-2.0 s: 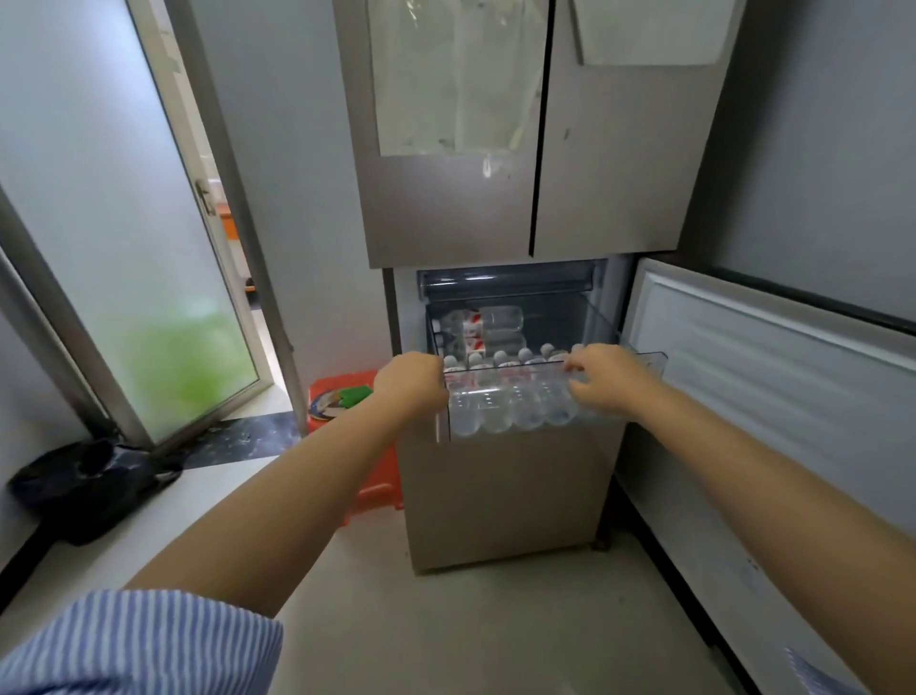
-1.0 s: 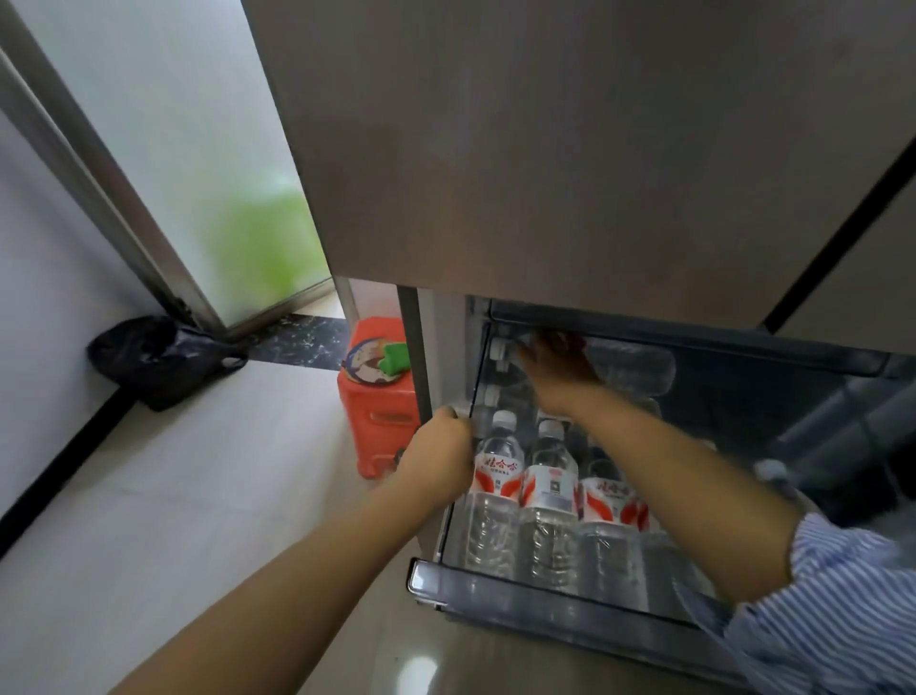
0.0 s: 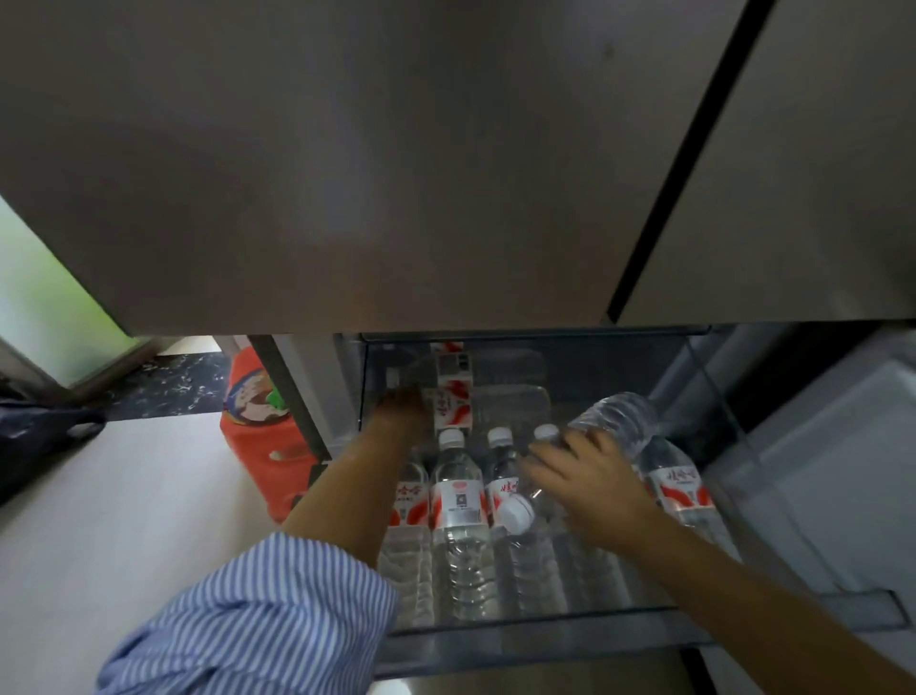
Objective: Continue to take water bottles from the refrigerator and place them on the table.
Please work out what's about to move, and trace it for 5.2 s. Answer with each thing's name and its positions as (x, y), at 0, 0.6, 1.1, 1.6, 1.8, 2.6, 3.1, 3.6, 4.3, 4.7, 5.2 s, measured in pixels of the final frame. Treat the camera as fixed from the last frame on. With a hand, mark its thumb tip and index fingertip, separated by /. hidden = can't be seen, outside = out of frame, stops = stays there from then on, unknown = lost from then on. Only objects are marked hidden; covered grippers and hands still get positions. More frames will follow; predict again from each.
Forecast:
clear water bottle with red label: (584, 456) (612, 459) (644, 499) (428, 558) hidden hidden hidden hidden hidden hidden hidden
clear water bottle with red label: (471, 407) (494, 409) (473, 509) outside hidden hidden hidden hidden hidden hidden hidden
left hand: (437, 416)/(422, 415) (466, 430)/(466, 400) (451, 441)/(470, 464) outside unknown
right hand: (558, 533)/(516, 473) (579, 487)/(607, 421) (604, 427)/(644, 415) (321, 503)/(371, 459) unknown

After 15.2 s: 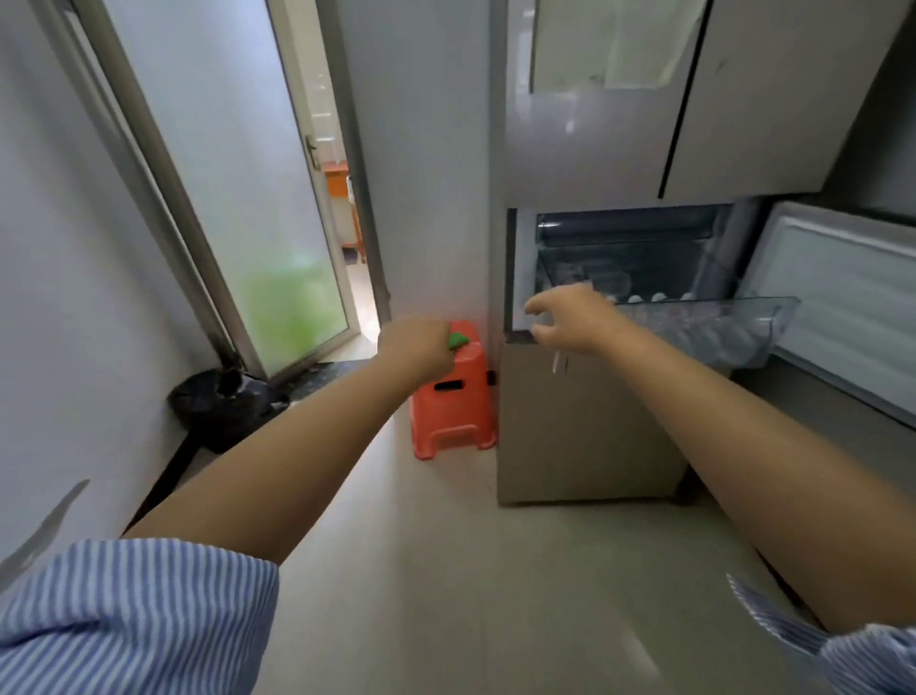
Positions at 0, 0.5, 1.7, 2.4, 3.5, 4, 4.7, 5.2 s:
clear water bottle with red label: hidden (626, 299) (615, 320) (625, 256) hidden hidden hidden hidden
clear water bottle with red label: hidden (652, 296) (652, 321) (656, 249) outside hidden hidden hidden
left hand: (437, 343)/(431, 346) (572, 287)/(565, 292) (608, 289)/(605, 292) (615, 231)/(610, 232) unknown
right hand: (530, 324)/(519, 305) (667, 281)/(662, 281) (622, 286)/(631, 290) (641, 223)/(652, 219) outside unknown

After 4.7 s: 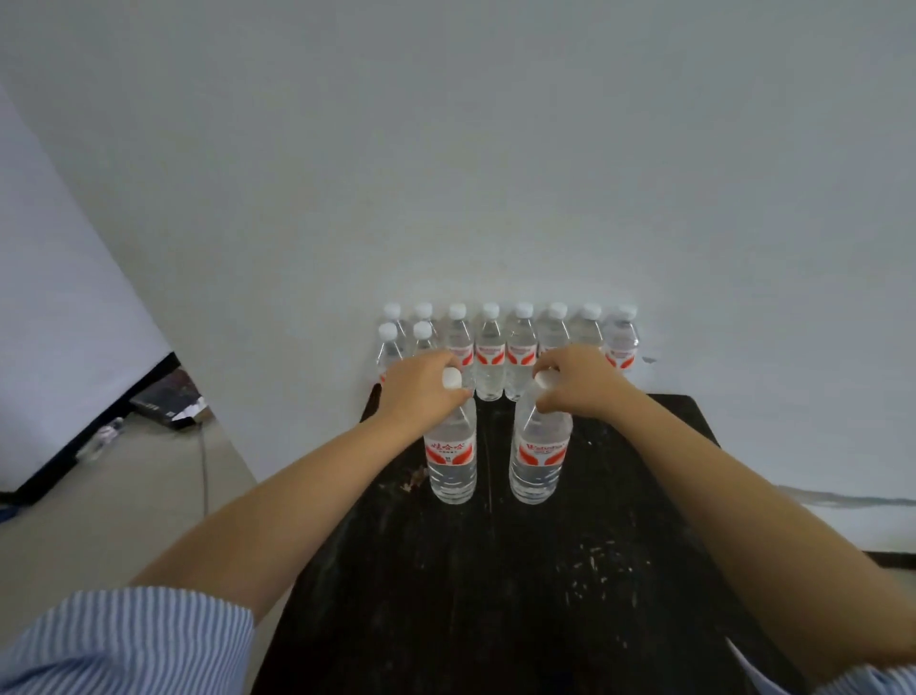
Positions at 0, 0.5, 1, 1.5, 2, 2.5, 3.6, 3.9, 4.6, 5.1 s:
clear water bottle with red label: (451, 440) (461, 386) (459, 380) (461, 378) stops
clear water bottle with red label: (540, 440) (502, 387) (491, 378) stops
left hand: (470, 386)/(459, 374) (473, 342)/(468, 334) (466, 332)/(462, 329) (465, 335)/(463, 324) (471, 319)/(477, 318) (836, 427)/(853, 421) unknown
right hand: (534, 401)/(529, 370) (497, 356)/(498, 343) (486, 341)/(486, 329) (484, 344)/(486, 315) (562, 315)/(555, 309) outside unknown

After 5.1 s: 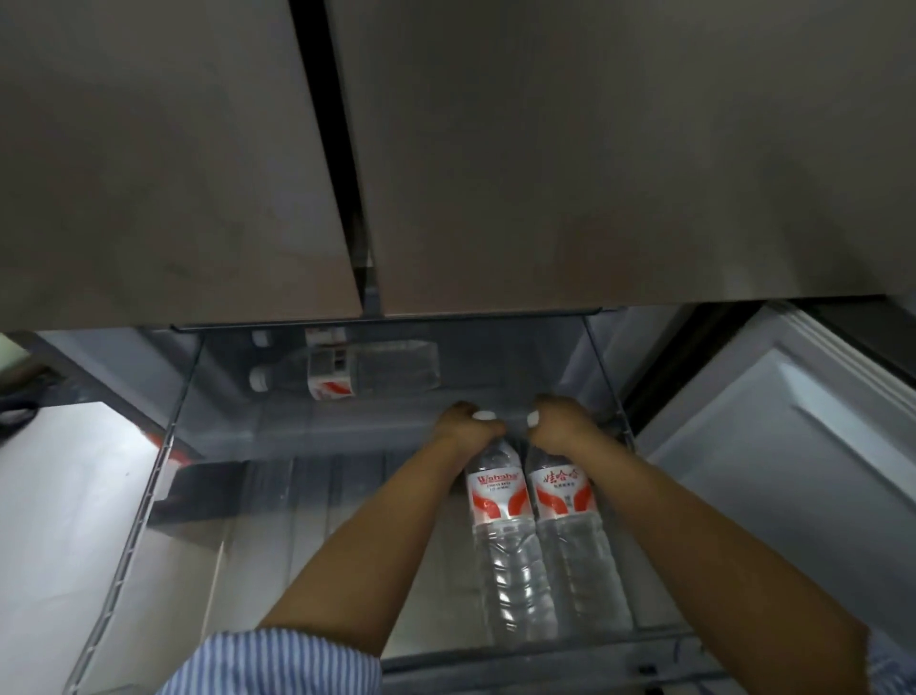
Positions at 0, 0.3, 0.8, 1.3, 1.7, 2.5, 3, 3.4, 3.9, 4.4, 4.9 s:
clear water bottle with red label: (504, 519) (476, 518) (431, 532) hidden hidden hidden hidden hidden hidden hidden hidden
clear water bottle with red label: (570, 513) (574, 507) (563, 489) hidden hidden hidden hidden hidden hidden hidden hidden
left hand: (502, 426)/(486, 427) (454, 422)/(448, 435) (439, 449)/(424, 436) unknown
right hand: (520, 427)/(528, 416) (516, 419)/(527, 410) (526, 423)/(550, 411) unknown

